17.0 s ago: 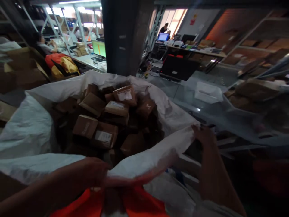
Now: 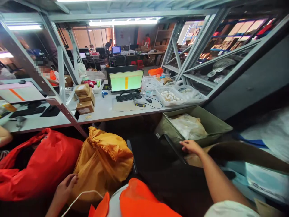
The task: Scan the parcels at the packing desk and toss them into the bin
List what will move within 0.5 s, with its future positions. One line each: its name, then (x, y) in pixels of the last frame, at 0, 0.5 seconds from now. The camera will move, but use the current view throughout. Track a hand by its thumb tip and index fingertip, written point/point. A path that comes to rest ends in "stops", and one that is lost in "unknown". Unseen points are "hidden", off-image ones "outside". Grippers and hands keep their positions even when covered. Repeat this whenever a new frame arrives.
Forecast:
left hand: (78, 176)/(78, 176) (105, 112)/(103, 113)

